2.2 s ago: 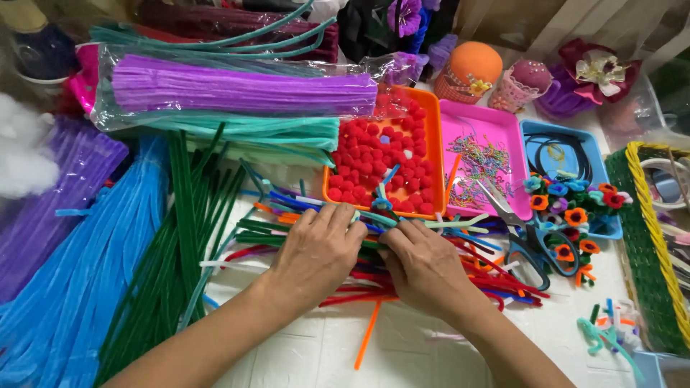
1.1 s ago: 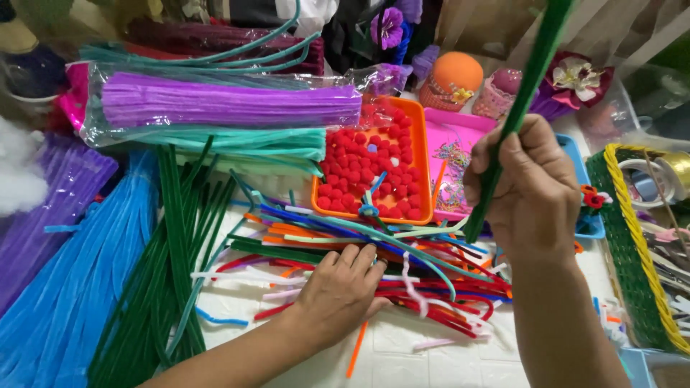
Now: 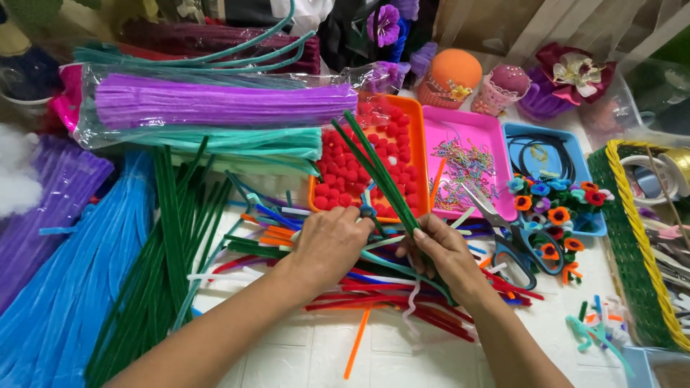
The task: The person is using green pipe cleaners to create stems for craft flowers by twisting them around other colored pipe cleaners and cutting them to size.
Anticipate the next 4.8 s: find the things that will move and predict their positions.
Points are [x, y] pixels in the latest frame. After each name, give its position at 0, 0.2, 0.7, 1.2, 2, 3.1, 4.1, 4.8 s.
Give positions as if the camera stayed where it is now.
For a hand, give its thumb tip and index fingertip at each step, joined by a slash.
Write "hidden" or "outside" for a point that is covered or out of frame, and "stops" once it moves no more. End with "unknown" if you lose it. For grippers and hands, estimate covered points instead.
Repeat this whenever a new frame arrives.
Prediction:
small bunch of dark green pipe cleaners: [399, 203] [400, 201] [430, 189] [411, 199] [383, 248] [374, 266] stops
dark green pipe cleaner: hidden hidden hidden hidden [360, 190] [398, 228] [419, 215] [387, 203]
twisted teal and blue pipe cleaner scrap: [368, 209] [369, 210] [392, 187] [384, 180] [387, 189] stops
left hand: [361, 236]/[363, 231] [365, 235]/[366, 230] [390, 196]/[390, 189] [407, 196]/[401, 205] [371, 185]/[380, 203] [368, 174]/[381, 168] [408, 232]/[418, 180] [387, 183]/[391, 176]
right hand: [416, 232]/[408, 238] [417, 231]/[408, 236] [443, 222]/[433, 223] [428, 235]/[419, 237] [430, 259]/[431, 259] [446, 190]/[426, 199] [416, 196]/[403, 200] [392, 216]/[392, 218]

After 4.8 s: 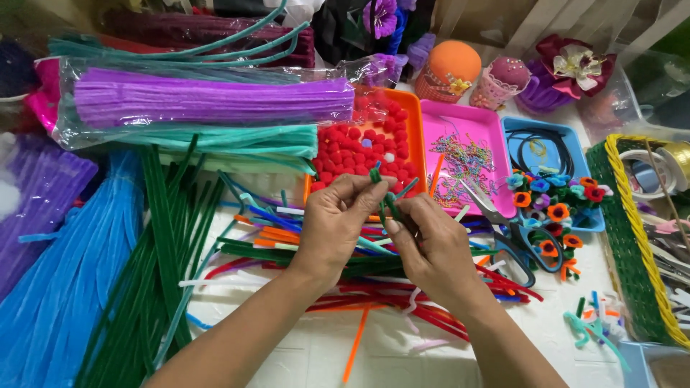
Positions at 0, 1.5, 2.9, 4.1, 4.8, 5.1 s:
blue and black scissors: [506, 230] [501, 230] [481, 279] [457, 289] [504, 249] [503, 251]
dark green pipe cleaner: [385, 205] [457, 143] [369, 172] [444, 258] [403, 217] [406, 215]
left hand: [386, 184]/[389, 176] [427, 96]/[439, 106] [356, 147]/[358, 144] [448, 258]/[451, 246] [396, 189]/[394, 194] [389, 181]/[391, 185]
right hand: [390, 217]/[390, 219] [513, 262]/[530, 236] [483, 309]/[494, 292] [448, 305]/[476, 314] [511, 270]/[526, 268] [451, 239]/[436, 224]

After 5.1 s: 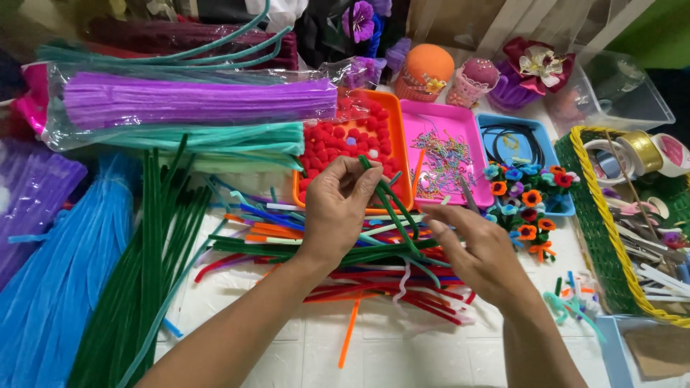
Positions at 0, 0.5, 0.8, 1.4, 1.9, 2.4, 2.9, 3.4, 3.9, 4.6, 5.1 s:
blue and black scissors: [479, 221] [479, 221] [479, 221] [479, 221] [479, 221] [483, 231] [479, 254] stops
dark green pipe cleaner: [390, 202] [378, 182] [388, 185] [376, 180] [371, 177] [380, 183] [405, 204] [399, 214] [414, 226] stops
left hand: [373, 169]/[375, 174] [372, 159]/[369, 156] [396, 182]/[396, 176] [369, 165]/[369, 165] [369, 167]/[370, 170] [374, 172]/[377, 179] [394, 192]/[398, 189] [406, 201]/[411, 194] [422, 229]/[430, 217] [421, 224]/[431, 213] [426, 221]/[431, 227]
right hand: [433, 222]/[420, 210] [400, 203]/[396, 221] [406, 203]/[400, 224] [404, 199]/[399, 174] [500, 256]/[511, 259] [489, 252]/[500, 242] [452, 235]/[440, 236] [463, 235]/[445, 251] [441, 197]/[437, 205] [436, 189]/[429, 195] [430, 185]/[423, 189]

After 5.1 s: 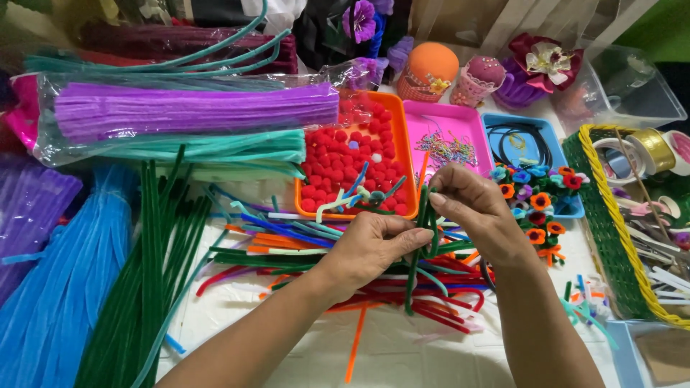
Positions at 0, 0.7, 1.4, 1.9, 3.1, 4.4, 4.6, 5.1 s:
blue and black scissors: [486, 269] hidden hidden hidden [490, 238] [445, 280] stops
dark green pipe cleaner: [420, 232] [413, 236] [408, 235] [411, 233] [404, 223] [403, 219] [413, 228] [416, 233]
left hand: [434, 234]/[439, 238] [430, 238]/[433, 238] [422, 239]/[422, 236] [424, 245]/[424, 242] [407, 209]/[411, 204] [413, 214]/[414, 200] [422, 226]/[426, 212] [425, 232]/[422, 230]
right hand: [438, 195]/[430, 198] [422, 200]/[416, 201] [413, 209]/[402, 221] [415, 207]/[411, 217] [507, 271]/[515, 257] [452, 305]/[466, 303] [444, 300]/[455, 295] [446, 296]/[461, 308]

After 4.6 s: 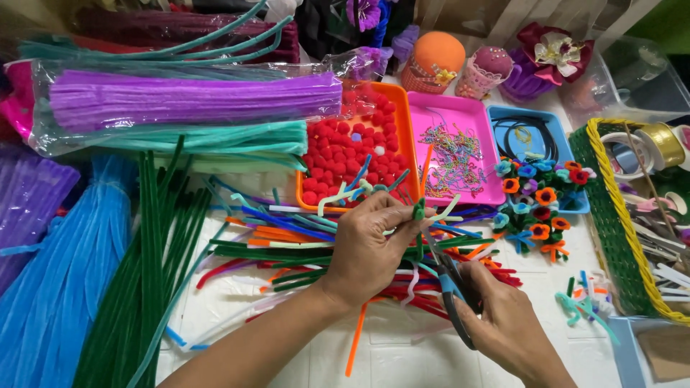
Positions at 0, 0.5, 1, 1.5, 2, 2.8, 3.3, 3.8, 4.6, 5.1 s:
blue and black scissors: [446, 275] [446, 273] [449, 268] [452, 290] [429, 265] [425, 259] [433, 261] stops
dark green pipe cleaner: [418, 223] [421, 228] [413, 219] [388, 183] [406, 199] [400, 209] [403, 213] [405, 220] [402, 220] [397, 214]
left hand: [427, 221]/[432, 207] [430, 227]/[428, 225] [422, 217]/[424, 203] [385, 180]/[387, 167] [407, 201]/[406, 188] [417, 213]/[416, 202] [419, 219]/[419, 209] [424, 225]/[421, 217] [420, 224]/[420, 216] [415, 221]/[417, 215]
right hand: [448, 295]/[458, 291] [449, 291]/[464, 303] [445, 293]/[468, 292] [477, 322]/[437, 333] [437, 292]/[404, 290] [433, 289]/[402, 288] [435, 285]/[413, 298] [437, 288]/[414, 305] [441, 286]/[414, 304] [448, 287]/[421, 310]

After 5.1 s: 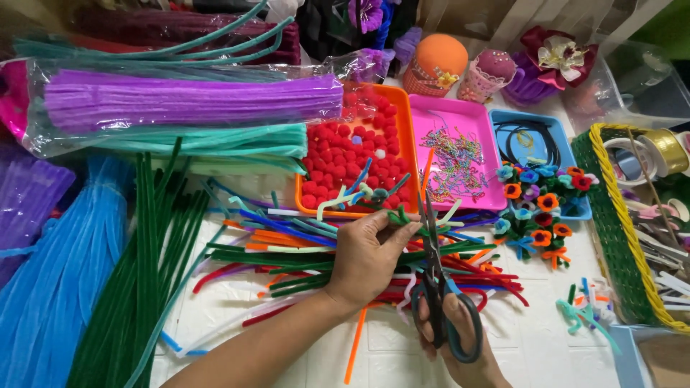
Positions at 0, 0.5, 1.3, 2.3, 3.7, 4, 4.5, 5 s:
blue and black scissors: [436, 275] [471, 317] [501, 226] stops
dark green pipe cleaner: [399, 219] [381, 198] [388, 204] [378, 184] [385, 177] [383, 182] stops
short dark green pipe cleaner piece: hidden [426, 235] [426, 235] [426, 227] [381, 181] stops
left hand: [417, 226]/[419, 220] [389, 198]/[401, 191] [394, 222]/[396, 213] [380, 194]/[378, 180] [386, 191]/[389, 173] [383, 183]/[386, 176] [383, 190]/[390, 180] [387, 186]/[392, 185]
right hand: [449, 293]/[421, 316] [477, 329]/[442, 353] [475, 241]/[474, 222] [445, 234]/[443, 232] [406, 192]/[398, 191] [401, 191]/[397, 189] [409, 194]/[393, 161] [410, 196]/[394, 178]

